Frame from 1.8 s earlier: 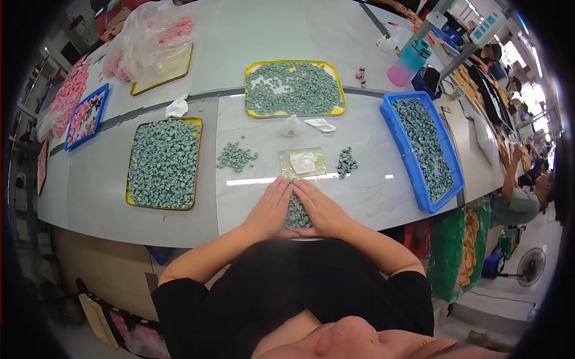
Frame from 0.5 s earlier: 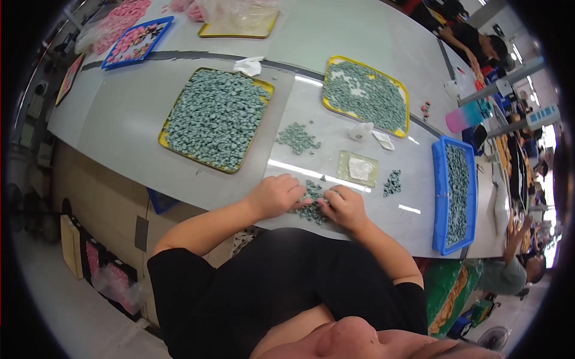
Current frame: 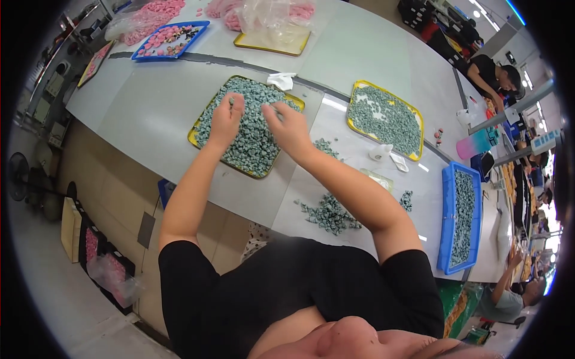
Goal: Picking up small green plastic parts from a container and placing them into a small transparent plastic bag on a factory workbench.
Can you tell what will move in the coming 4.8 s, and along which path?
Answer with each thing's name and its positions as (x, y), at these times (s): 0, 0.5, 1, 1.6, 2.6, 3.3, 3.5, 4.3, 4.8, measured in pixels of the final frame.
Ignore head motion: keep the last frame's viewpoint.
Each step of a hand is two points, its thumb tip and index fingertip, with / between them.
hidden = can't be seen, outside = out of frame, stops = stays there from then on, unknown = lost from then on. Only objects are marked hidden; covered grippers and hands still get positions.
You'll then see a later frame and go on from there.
bunch of green plastic parts: (331, 215) (331, 215) (331, 215) (370, 221) (351, 163) hidden hidden hidden hidden
left hand: (242, 99)/(242, 102) (228, 106)/(232, 93) (313, 192)/(321, 180) (368, 219)/(370, 204) (359, 239)/(374, 215) (378, 228)/(379, 227) (376, 230)/(376, 228) (375, 127)/(367, 129) (394, 212)/(396, 202)
right hand: (265, 109)/(269, 112) (238, 104)/(235, 95) (375, 211)/(378, 178) (369, 234)/(377, 198) (338, 153)/(334, 162) (311, 158)/(306, 150) (358, 190)/(350, 182) (439, 237)/(437, 233) (441, 231)/(437, 227)

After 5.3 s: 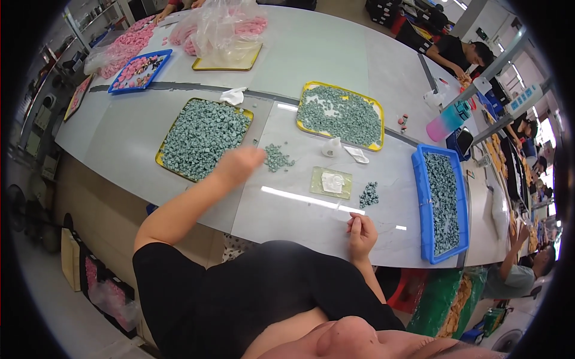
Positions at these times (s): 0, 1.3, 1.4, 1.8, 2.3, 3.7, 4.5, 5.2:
handful of pale green plastic pieces: (276, 159) (276, 159) (276, 159) (276, 159) (276, 159) hidden (280, 163) (289, 185)
clear yellowish plastic pad: (331, 182) (331, 182) (331, 182) (331, 182) (331, 182) (331, 182) (325, 195) (322, 195)
left hand: (255, 159)/(254, 157) (245, 135)/(245, 132) (240, 126)/(239, 120) (246, 125)/(244, 114) (286, 166)/(285, 146) (317, 169)/(307, 169) (297, 145)/(299, 147) (324, 166)/(325, 172)
right hand: (357, 218)/(351, 215) (359, 226)/(353, 223) (358, 228)/(352, 225) (356, 229)/(350, 225) (359, 223)/(354, 220) (372, 200)/(379, 187) (345, 208)/(353, 181) (377, 200)/(376, 191)

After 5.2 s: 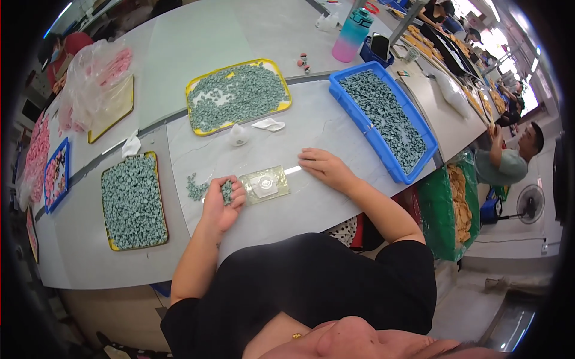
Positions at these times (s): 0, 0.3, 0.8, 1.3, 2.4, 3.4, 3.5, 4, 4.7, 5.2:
handful of pale green plastic pieces: (227, 191) (227, 189) (221, 192) (220, 194) (222, 208) (218, 195) (217, 195) (219, 197) (211, 197) (207, 199)
small dark green plastic part: hidden hidden (283, 161) hidden hidden hidden hidden (240, 180) (220, 192) (214, 197)
left hand: (225, 174)/(229, 180) (226, 174)/(230, 174) (219, 177)/(225, 178) (215, 182)/(224, 179) (221, 192)/(229, 186) (219, 189)/(223, 190) (218, 189)/(223, 189) (220, 192)/(226, 189) (209, 190)/(214, 195) (205, 190)/(211, 197)
right hand: (308, 169)/(301, 161) (309, 156)/(304, 148) (285, 165)/(281, 161) (269, 180)/(266, 175) (252, 190)/(243, 184) (246, 190)/(237, 183) (247, 189)/(238, 183) (244, 179)/(243, 181) (226, 197)/(221, 192) (222, 201)/(214, 197)

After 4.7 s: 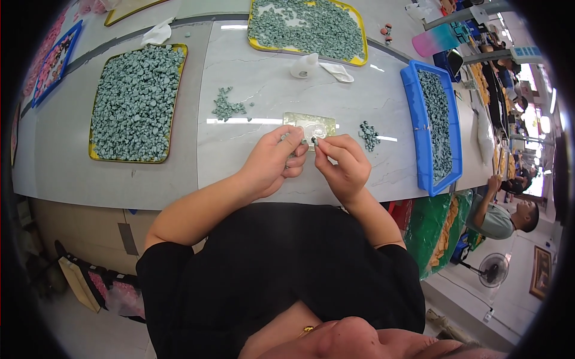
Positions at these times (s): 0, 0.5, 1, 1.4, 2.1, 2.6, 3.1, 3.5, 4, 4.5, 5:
handful of pale green plastic pieces: (284, 137) (276, 139) (271, 143) (266, 146) (262, 140) (257, 139) (255, 137) (254, 137) (253, 145) (252, 143) (254, 139)
small dark green plastic part: (314, 140) (302, 142) (296, 145) (293, 144) (288, 139) (285, 136) (296, 131) (282, 135) (277, 139) (280, 137) (280, 132)
left hand: (300, 130)/(302, 139) (293, 127)/(296, 140) (289, 133)/(290, 146) (283, 134)/(282, 146) (278, 128)/(280, 142) (274, 127)/(276, 141) (272, 125)/(273, 142) stops
right hand: (317, 148)/(321, 142) (308, 152)/(308, 143) (300, 153)/(300, 147) (290, 153)/(296, 143) (290, 147)/(294, 140) (290, 141)/(291, 134) (294, 137)/(294, 127) (286, 143)/(286, 132) (277, 148)/(279, 136) (279, 143)/(280, 133) (279, 139)/(281, 130)

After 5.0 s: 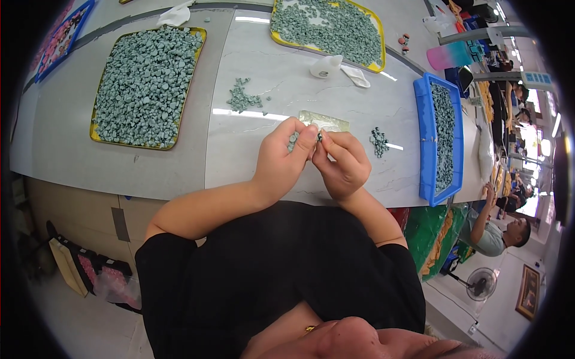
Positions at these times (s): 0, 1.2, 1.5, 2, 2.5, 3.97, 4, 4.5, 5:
handful of pale green plastic pieces: (293, 140) (301, 145) (301, 142) (305, 143) (321, 156) (331, 140) (328, 140) (328, 143) (324, 140)
small white glue bottle: (326, 66) (326, 66) (326, 66) (326, 66) (326, 66) (366, 99) (366, 103) (367, 118) (364, 116)
small dark green plastic part: (319, 136) (327, 144) (327, 140) (329, 142) hidden (323, 158) stops
left hand: (312, 130)/(308, 143) (324, 139)/(322, 156) (326, 135)/(324, 152) (330, 138)/(327, 154) (334, 160)/(327, 169) (339, 121)/(342, 133) (338, 119)/(341, 132) (336, 126)/(339, 134) (331, 122)/(335, 132)
right hand: (316, 143)/(323, 135) (333, 142)/(337, 139) (335, 144)/(339, 137) (336, 146)/(341, 137) (350, 154)/(363, 116) (382, 105)/(389, 91) (385, 111)/(392, 97) (403, 127)/(398, 110) (401, 124)/(394, 106)

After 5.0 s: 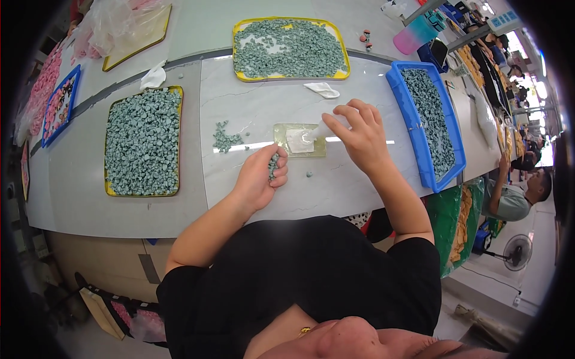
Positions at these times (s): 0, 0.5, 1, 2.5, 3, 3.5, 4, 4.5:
small white glue bottle: (331, 127) (317, 102) (306, 103) stops
left hand: (276, 148)/(281, 156) (286, 152)/(294, 153) (285, 153)/(293, 145) (284, 145)/(292, 141) (283, 151)/(291, 147) (279, 151)/(284, 152) (279, 154)/(282, 155) (271, 154)/(274, 162)
right hand: (345, 127)/(329, 115) (318, 115)/(322, 99) (365, 131)/(363, 124) (337, 149)/(336, 142) (328, 148)/(327, 143) (323, 153)/(315, 143) (312, 152)/(306, 142) (306, 153)/(299, 143)

